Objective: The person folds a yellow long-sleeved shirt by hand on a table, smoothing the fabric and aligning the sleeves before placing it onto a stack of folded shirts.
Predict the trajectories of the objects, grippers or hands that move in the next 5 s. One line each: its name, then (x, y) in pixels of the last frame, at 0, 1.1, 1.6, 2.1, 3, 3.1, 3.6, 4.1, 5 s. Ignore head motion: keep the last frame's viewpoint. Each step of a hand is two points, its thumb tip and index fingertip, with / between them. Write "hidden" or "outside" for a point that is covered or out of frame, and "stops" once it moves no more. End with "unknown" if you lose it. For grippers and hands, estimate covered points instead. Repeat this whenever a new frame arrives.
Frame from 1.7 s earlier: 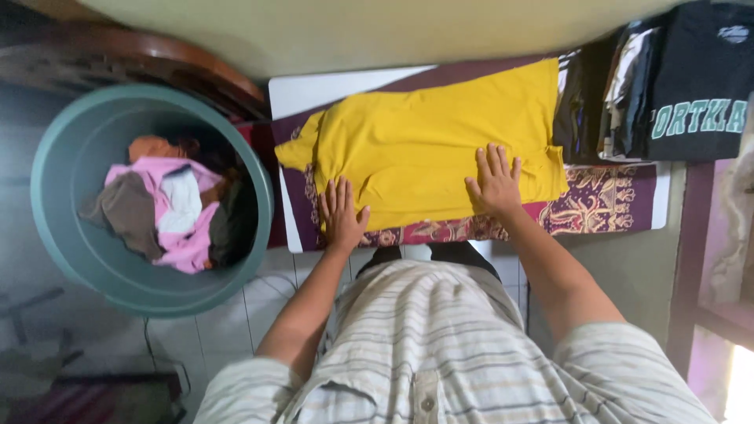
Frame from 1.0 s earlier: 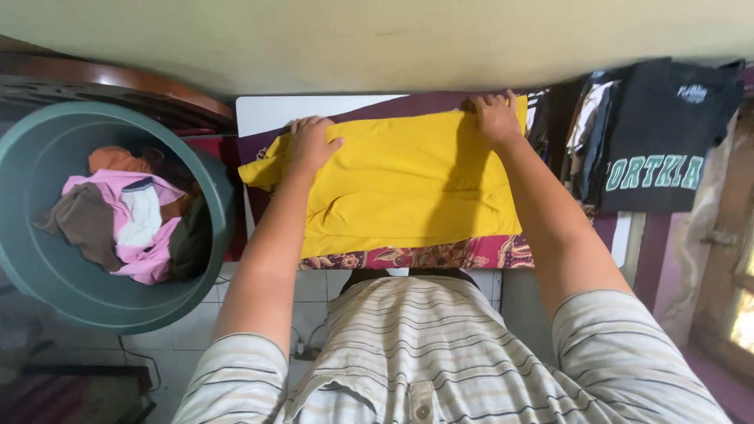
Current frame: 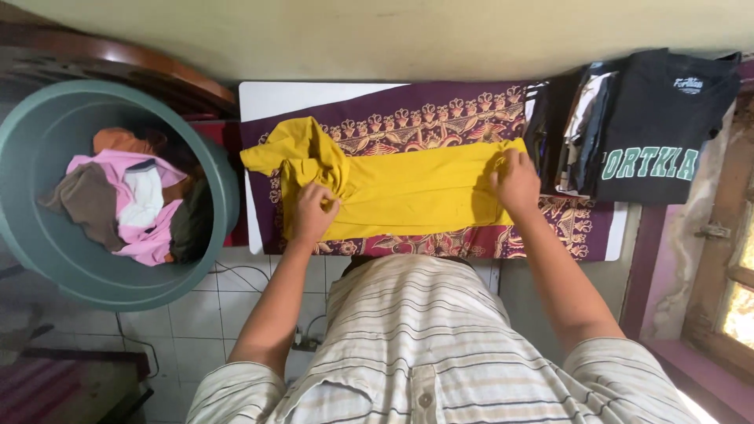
yellow long-sleeved shirt: (401, 192) (393, 199) (393, 199) (394, 200) (390, 198) (393, 197) (394, 201) (398, 207) (391, 219)
left hand: (338, 201)/(326, 199) (346, 201)/(343, 192) (333, 214)/(331, 206) (357, 186)/(352, 168) (350, 200)/(350, 187) (348, 201)/(347, 191) (318, 195)/(300, 181) (306, 224)/(300, 213) (297, 210)/(291, 212)
right hand: (494, 173)/(505, 153) (506, 183)/(506, 177) (496, 205)/(507, 192) (495, 155)/(498, 156) (470, 181)/(468, 177) (483, 179)/(483, 176) (418, 165)/(418, 159) (320, 181)/(310, 167) (298, 181)/(287, 154)

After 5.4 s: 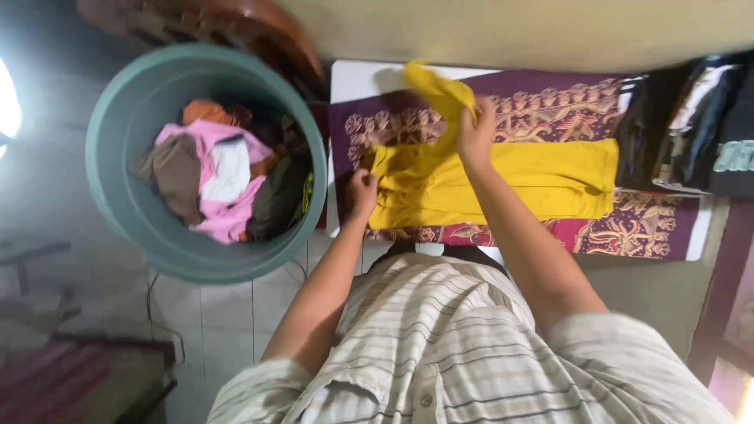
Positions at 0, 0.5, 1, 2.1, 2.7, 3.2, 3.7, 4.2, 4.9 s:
yellow long-sleeved shirt: (495, 180) (489, 177) (480, 187) (487, 180) (487, 177) (488, 176) (491, 174) (490, 174) (499, 170)
left hand: (373, 175)/(370, 176) (384, 171)/(378, 158) (408, 210)/(423, 179) (426, 164)/(423, 162) (416, 141)/(411, 147) (417, 144)/(410, 147) (462, 190)/(459, 163) (465, 183)/(463, 179) (460, 192)/(457, 188)
right hand: (466, 105)/(468, 100) (492, 205)/(523, 198) (481, 224)/(477, 199) (527, 187)/(531, 185) (566, 198)/(571, 181) (585, 193)/(580, 185) (588, 188)/(595, 176) (583, 175)/(604, 164) (590, 186)/(608, 175)

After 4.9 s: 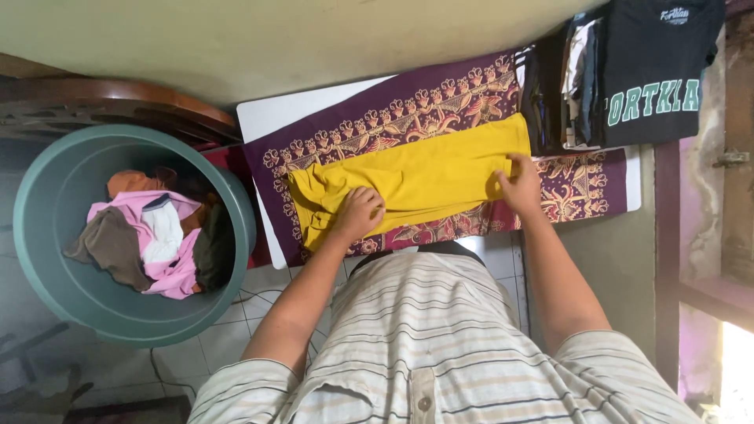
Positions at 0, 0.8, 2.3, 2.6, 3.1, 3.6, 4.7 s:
yellow long-sleeved shirt: (412, 179) (415, 187) (406, 188) (406, 185) (409, 184) (404, 184) (396, 182)
left hand: (382, 209)/(380, 205) (325, 178)/(328, 172) (287, 184)/(283, 179) (291, 186)/(287, 190) (300, 193)/(292, 192) (284, 177)/(284, 179) (308, 191)/(301, 181)
right hand: (498, 170)/(511, 155) (511, 149)/(520, 139) (333, 191)/(328, 170) (327, 185)/(323, 165) (336, 171)/(329, 161) (343, 165)/(345, 167) (420, 185)/(424, 165)

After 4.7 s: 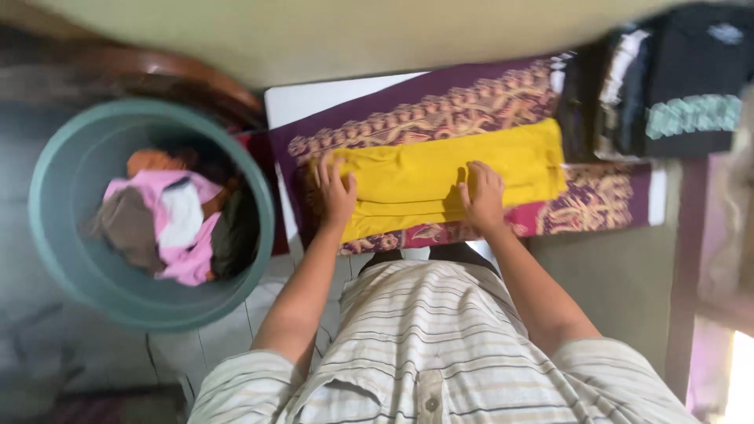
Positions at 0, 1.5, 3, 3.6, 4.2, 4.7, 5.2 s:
yellow long-sleeved shirt: (438, 177) (467, 181) (421, 185) stops
left hand: (347, 173)/(342, 163) (531, 210)/(538, 184) (464, 194)/(439, 173) (469, 199)/(457, 198) (465, 196)/(458, 197) (447, 202)/(444, 204) (459, 205)/(451, 208)
right hand: (461, 184)/(469, 164) (558, 171)/(574, 156) (505, 149)/(503, 139) (492, 138)/(494, 137) (462, 155)/(454, 152) (458, 151)/(446, 142) (484, 129)/(483, 132)

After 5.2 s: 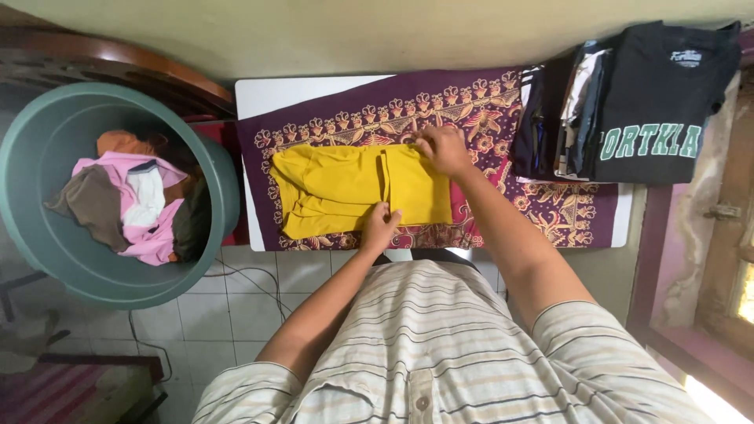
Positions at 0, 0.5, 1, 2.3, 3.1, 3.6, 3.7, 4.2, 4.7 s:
yellow long-sleeved shirt: (362, 188) (364, 187) (360, 186) (345, 181) (350, 182) (355, 183) (355, 185) (357, 185) (362, 186)
left hand: (398, 213)/(391, 215) (396, 213)/(388, 214) (418, 197)/(410, 162) (435, 144)/(432, 145) (439, 145)/(439, 121) (425, 203)/(412, 157) (429, 204)/(413, 157) (435, 202)/(430, 162) (433, 202)/(443, 177)
right hand: (418, 140)/(419, 142) (427, 134)/(431, 142) (426, 157)/(422, 139) (424, 213)/(429, 215) (431, 214)/(446, 200) (435, 168)/(445, 151) (433, 162)/(441, 148) (449, 149)/(453, 137) (448, 135)/(449, 135)

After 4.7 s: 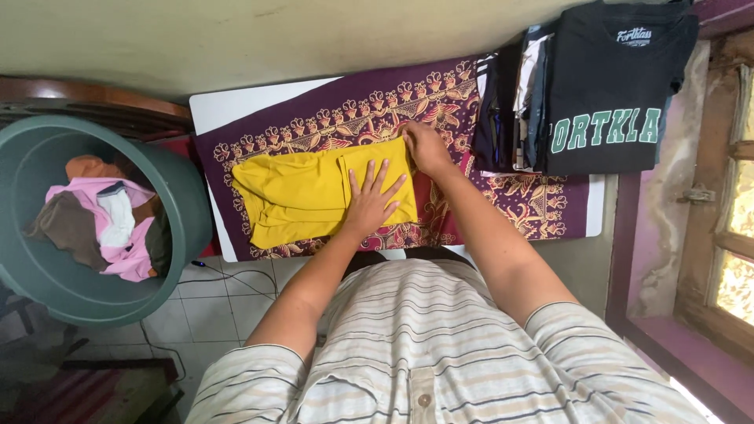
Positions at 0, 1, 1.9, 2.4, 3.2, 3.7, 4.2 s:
yellow long-sleeved shirt: (326, 193) (322, 187) (271, 208) (268, 207) (264, 207) (263, 200) (263, 200)
left hand: (398, 203)/(405, 176) (413, 212)/(406, 209) (267, 246)/(259, 256) (254, 236)/(235, 229) (247, 246)/(234, 237) (268, 211)/(249, 184) (269, 215)/(239, 186)
right hand: (405, 135)/(407, 135) (393, 153)/(399, 130) (250, 177)/(251, 172) (242, 192)/(235, 168) (256, 202)/(258, 169) (256, 201)/(260, 172) (275, 183)/(278, 157)

